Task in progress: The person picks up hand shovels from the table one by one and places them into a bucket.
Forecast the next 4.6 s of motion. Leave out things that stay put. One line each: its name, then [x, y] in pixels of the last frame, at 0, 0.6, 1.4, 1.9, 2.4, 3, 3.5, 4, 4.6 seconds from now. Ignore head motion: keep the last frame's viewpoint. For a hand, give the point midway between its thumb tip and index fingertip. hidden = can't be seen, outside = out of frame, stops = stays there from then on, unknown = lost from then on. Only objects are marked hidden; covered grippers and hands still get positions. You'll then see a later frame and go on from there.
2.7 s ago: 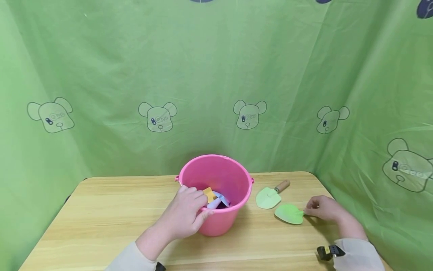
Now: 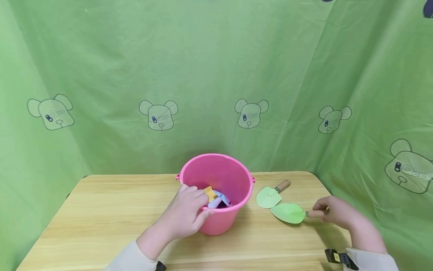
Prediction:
bright green pointed trowel with wooden handle: [298, 215] [296, 210] [291, 204] [287, 203] [281, 202] [276, 202] [275, 203] [269, 202] [267, 201]
right hand: [326, 213] [321, 205] [308, 195] [300, 193] [292, 193] [289, 191] [285, 193] [282, 192] [280, 190]

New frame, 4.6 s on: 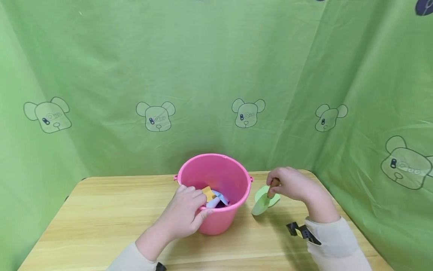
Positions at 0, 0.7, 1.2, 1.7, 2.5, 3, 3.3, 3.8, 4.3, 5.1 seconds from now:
bright green pointed trowel with wooden handle: [265, 200] [266, 199] [268, 194] [269, 191] [271, 181] [272, 176] [273, 171] [274, 168] [275, 164] [261, 166]
right hand: [278, 189] [279, 189] [280, 184] [282, 181] [287, 172] [289, 166] [290, 163] [292, 159] [294, 154] [280, 157]

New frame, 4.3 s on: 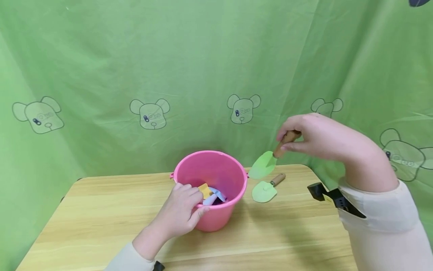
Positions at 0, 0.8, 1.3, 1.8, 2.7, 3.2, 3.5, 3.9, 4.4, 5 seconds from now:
bright green pointed trowel with wooden handle: [270, 160] [257, 162] [252, 167] [246, 172] [238, 180] [235, 181] [234, 181] [231, 183] [229, 185] [226, 188]
right hand: [289, 149] [275, 152] [268, 158] [261, 164] [249, 173] [246, 174] [244, 174] [242, 175] [238, 177] [235, 182]

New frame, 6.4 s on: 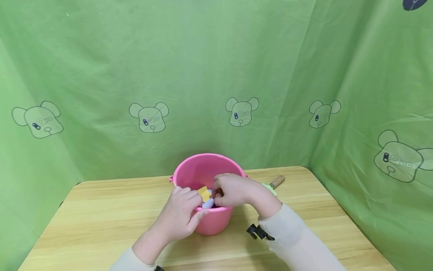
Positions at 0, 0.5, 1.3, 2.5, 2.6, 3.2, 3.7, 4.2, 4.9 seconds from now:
right hand: [228, 198] [227, 200] [222, 204] [222, 205] [222, 205] [220, 203] [222, 197] [230, 189] [248, 179]

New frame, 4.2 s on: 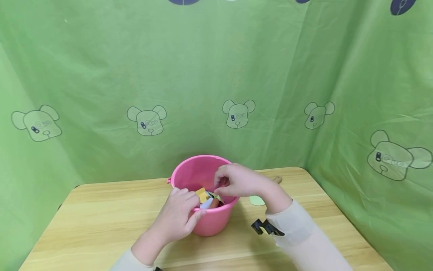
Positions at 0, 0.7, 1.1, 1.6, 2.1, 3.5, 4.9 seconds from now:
pale green rounded shovel with wooden handle: [259, 199] [259, 199] [259, 199] [259, 199] [259, 199] [266, 190] [267, 191]
right hand: [227, 190] [245, 179] [256, 174] [268, 171] [276, 173] [280, 183] [281, 185]

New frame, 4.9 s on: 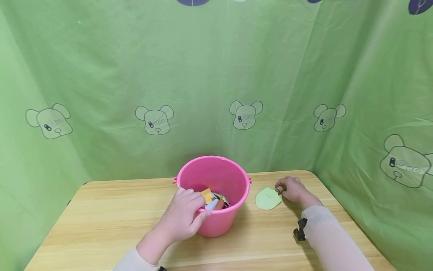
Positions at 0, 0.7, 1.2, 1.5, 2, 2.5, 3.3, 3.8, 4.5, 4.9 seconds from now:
pale green rounded shovel with wooden handle: [274, 194] [274, 195] [276, 198] [277, 199] [277, 198] [275, 194] [266, 191] [259, 190] [256, 191] [255, 191]
right hand: [288, 188] [288, 190] [292, 194] [295, 197] [297, 196] [297, 191] [286, 179] [273, 177] [267, 179] [266, 179]

